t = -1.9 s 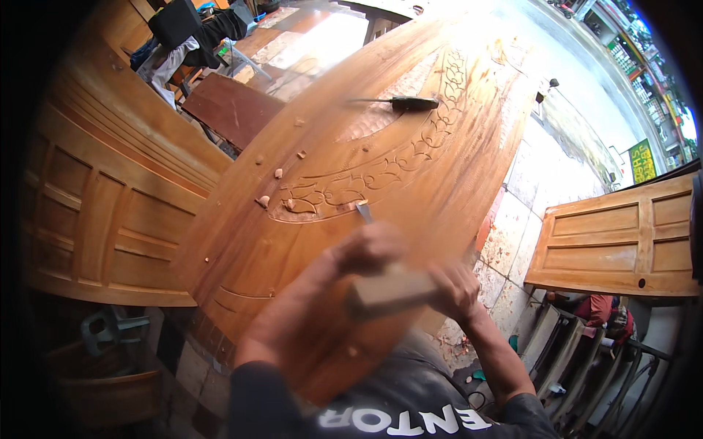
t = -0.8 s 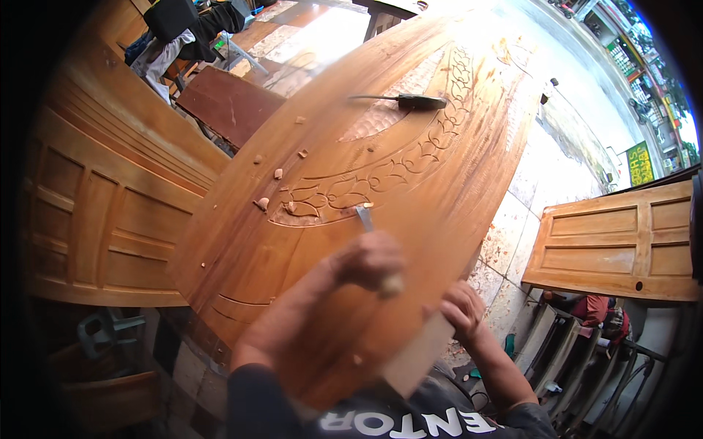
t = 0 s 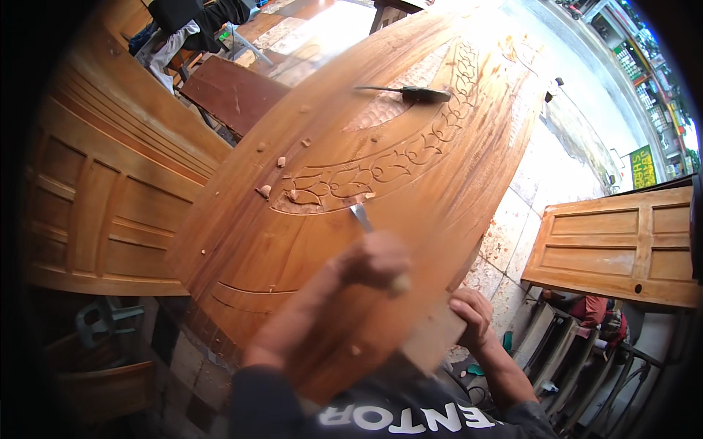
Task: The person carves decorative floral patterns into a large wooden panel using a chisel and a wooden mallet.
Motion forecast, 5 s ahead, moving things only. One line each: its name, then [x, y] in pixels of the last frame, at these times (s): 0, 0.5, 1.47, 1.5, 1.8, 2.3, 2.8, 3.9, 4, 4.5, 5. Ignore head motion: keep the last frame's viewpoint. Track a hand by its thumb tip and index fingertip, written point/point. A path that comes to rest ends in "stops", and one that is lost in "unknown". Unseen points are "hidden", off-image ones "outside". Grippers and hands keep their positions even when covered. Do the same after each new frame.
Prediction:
wood-handled steel chisel: [379, 249] [379, 242] [363, 232] [355, 233] [387, 242] [390, 234] [373, 239] [328, 231] [313, 193] [334, 158] [345, 161]
dark wooden block mallet: [437, 335] [413, 306] [405, 280] [407, 282] [451, 294] [509, 283] [408, 285] [423, 316] [438, 307] [490, 266] [382, 122]
left hand: [401, 269]/[398, 267] [401, 261]/[395, 260] [391, 243]/[382, 244] [386, 238]/[376, 238] [416, 258]/[416, 254] [421, 240]/[415, 239] [401, 255]/[398, 252] [360, 216]/[348, 215] [342, 186]/[322, 175] [334, 117]/[326, 123] [360, 145]/[345, 136]
right hand: [436, 315]/[450, 301] [435, 282]/[440, 275] [443, 268]/[443, 252] [443, 269]/[444, 250] [451, 288]/[470, 262] [451, 287]/[463, 263] [437, 272]/[438, 258] [437, 298]/[452, 283] [440, 297]/[463, 281] [461, 273]/[493, 246] [440, 129]/[394, 94]

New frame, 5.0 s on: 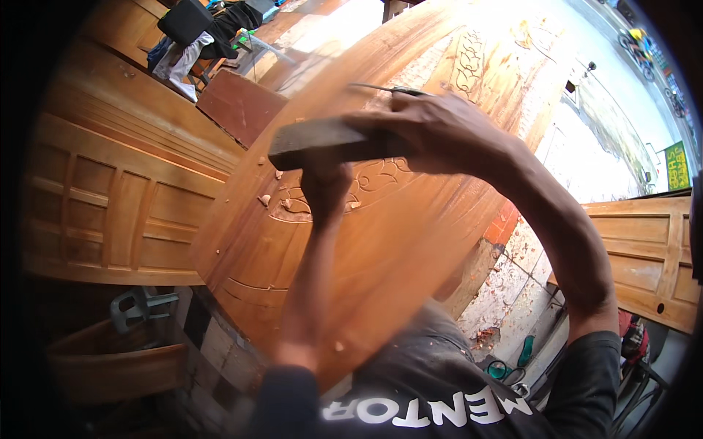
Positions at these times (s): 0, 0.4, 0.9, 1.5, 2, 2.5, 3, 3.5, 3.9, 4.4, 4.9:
wood-handled steel chisel: [333, 173] [335, 223] [325, 169] [338, 160] [340, 154] [349, 156] [351, 157] [329, 164] [341, 160] [347, 159] [324, 172]
dark wooden block mallet: [346, 143] [462, 186] [494, 181] [462, 70] [396, 55] [355, 109] [377, 57] [360, 81] [345, 108] [369, 58] [358, 94]
left hand: [346, 158]/[332, 149] [362, 204]/[352, 187] [293, 131]/[314, 128] [315, 119]/[334, 123] [331, 118]/[337, 123] [355, 121]/[353, 124] [359, 124]/[354, 121] [318, 126]/[328, 125] [340, 121]/[342, 124] [351, 118]/[353, 124] [308, 137]/[326, 135]
right hand: [412, 142]/[356, 112] [466, 234]/[474, 183] [481, 225]/[492, 192] [447, 115]/[458, 86] [376, 72]/[391, 37] [402, 117]/[365, 93] [396, 93]/[381, 57] [399, 110]/[373, 68] [390, 119]/[351, 92] [387, 101]/[369, 71] [398, 119]/[366, 80]

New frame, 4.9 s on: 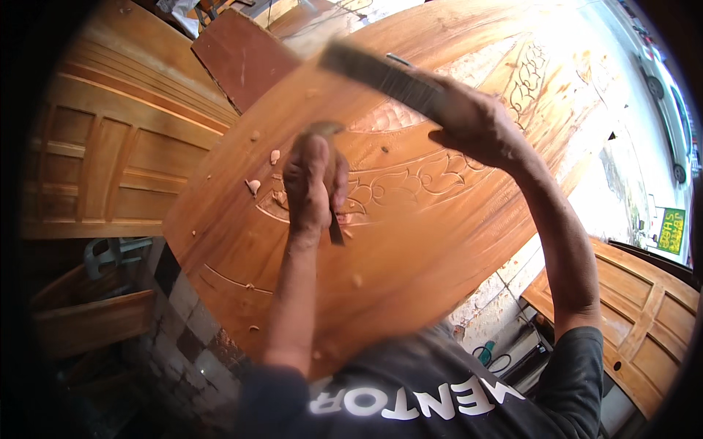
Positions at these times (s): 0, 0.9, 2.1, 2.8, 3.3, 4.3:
wood-handled steel chisel: [328, 184] [300, 165] [314, 167] [317, 167] [291, 174] [333, 165]
dark wooden block mallet: [393, 85] [383, 46] [334, 94] [343, 99] [365, 61] [423, 33]
left hand: [315, 135]/[339, 131] [322, 123]/[312, 113] [326, 120]/[322, 115] [331, 120]/[331, 122] [278, 123]/[298, 118] [349, 112]/[354, 116]
right hand: [434, 130]/[411, 71] [410, 95]/[404, 33] [382, 104]/[362, 57] [389, 106]/[354, 65] [397, 111]/[382, 55] [410, 76]/[416, 35]

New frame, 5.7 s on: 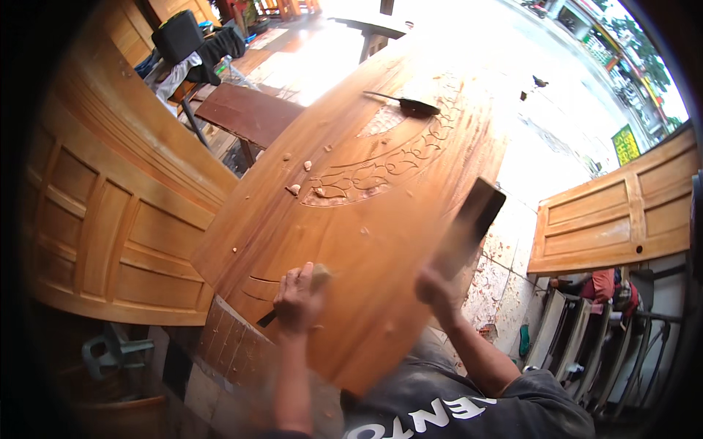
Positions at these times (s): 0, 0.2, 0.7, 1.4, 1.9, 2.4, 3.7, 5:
wood-handled steel chisel: [294, 299] [295, 301] [293, 297] [369, 171] [410, 163] [414, 169] [400, 168] [402, 169]
dark wooden block mallet: [467, 230] [454, 253] [444, 251] [457, 265] [484, 265] [470, 165] [454, 161] [457, 160]
left hand: [326, 280]/[311, 261] [325, 283]/[309, 265] [327, 284]/[312, 267] [398, 146]/[399, 146] [440, 135]/[441, 150] [453, 151]/[451, 166] [440, 151]/[439, 164] [438, 141]/[441, 157]
right hand: [426, 267]/[429, 262] [412, 283]/[413, 281] [404, 279]/[403, 278] [425, 285]/[427, 278] [438, 281]/[457, 265] [475, 201]/[489, 171] [459, 197]/[474, 170] [466, 195]/[480, 168]

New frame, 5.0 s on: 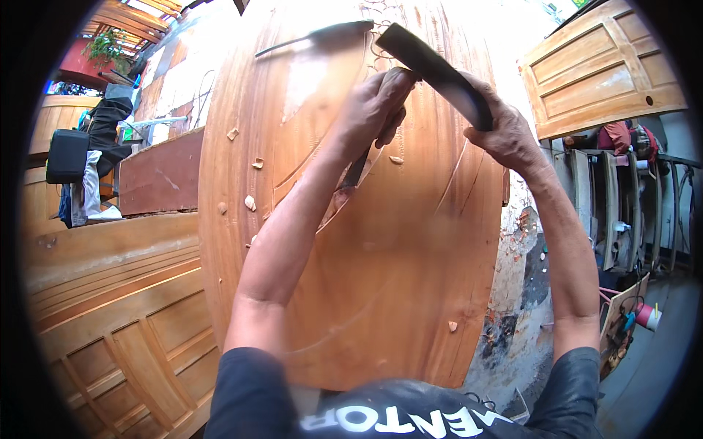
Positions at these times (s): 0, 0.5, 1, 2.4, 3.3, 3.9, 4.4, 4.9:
wood-handled steel chisel: [373, 132] [381, 136] [308, 152] [416, 174] [397, 154] [404, 170] [397, 180] [402, 186]
dark wooden block mallet: [439, 75] [474, 75] [468, 107] [532, 170] [518, 147] [520, 161] [493, 172] [521, 195]
left hand: [405, 67]/[417, 84] [410, 82]/[417, 98] [361, 105]/[357, 100] [471, 160]/[457, 155] [442, 132]/[424, 130] [449, 155]/[435, 148] [443, 170]/[431, 164] [458, 187]/[438, 172]
right hand: [475, 119]/[477, 74] [470, 123]/[471, 68] [468, 169]/[486, 116] [505, 212]/[520, 181] [503, 190]/[519, 150] [502, 195]/[525, 161] [489, 215]/[515, 168] [479, 232]/[515, 189]

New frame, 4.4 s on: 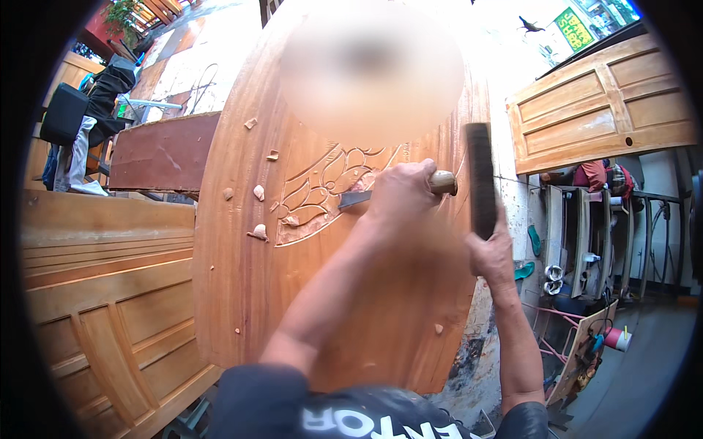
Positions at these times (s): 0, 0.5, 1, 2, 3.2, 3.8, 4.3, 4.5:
wood-handled steel chisel: [398, 191] [401, 197] [383, 210] [398, 171] [399, 202] [397, 210] [392, 219] [395, 218]
dark wooden block mallet: [481, 192] [504, 213] [475, 233] [515, 152] [519, 220] [522, 252] [459, 255] [507, 285]
left hand: [439, 186]/[429, 180] [450, 202]/[434, 188] [445, 201]/[430, 190] [438, 150]/[427, 146] [456, 201]/[443, 194] [452, 217]/[434, 212] [446, 244]/[434, 232] [443, 242]/[435, 228]
right hand: [474, 229]/[500, 190] [465, 243]/[498, 208] [446, 276]/[481, 241] [484, 186]/[501, 153] [487, 247]/[511, 226] [471, 274]/[504, 252] [442, 287]/[476, 268] [452, 290]/[486, 276]

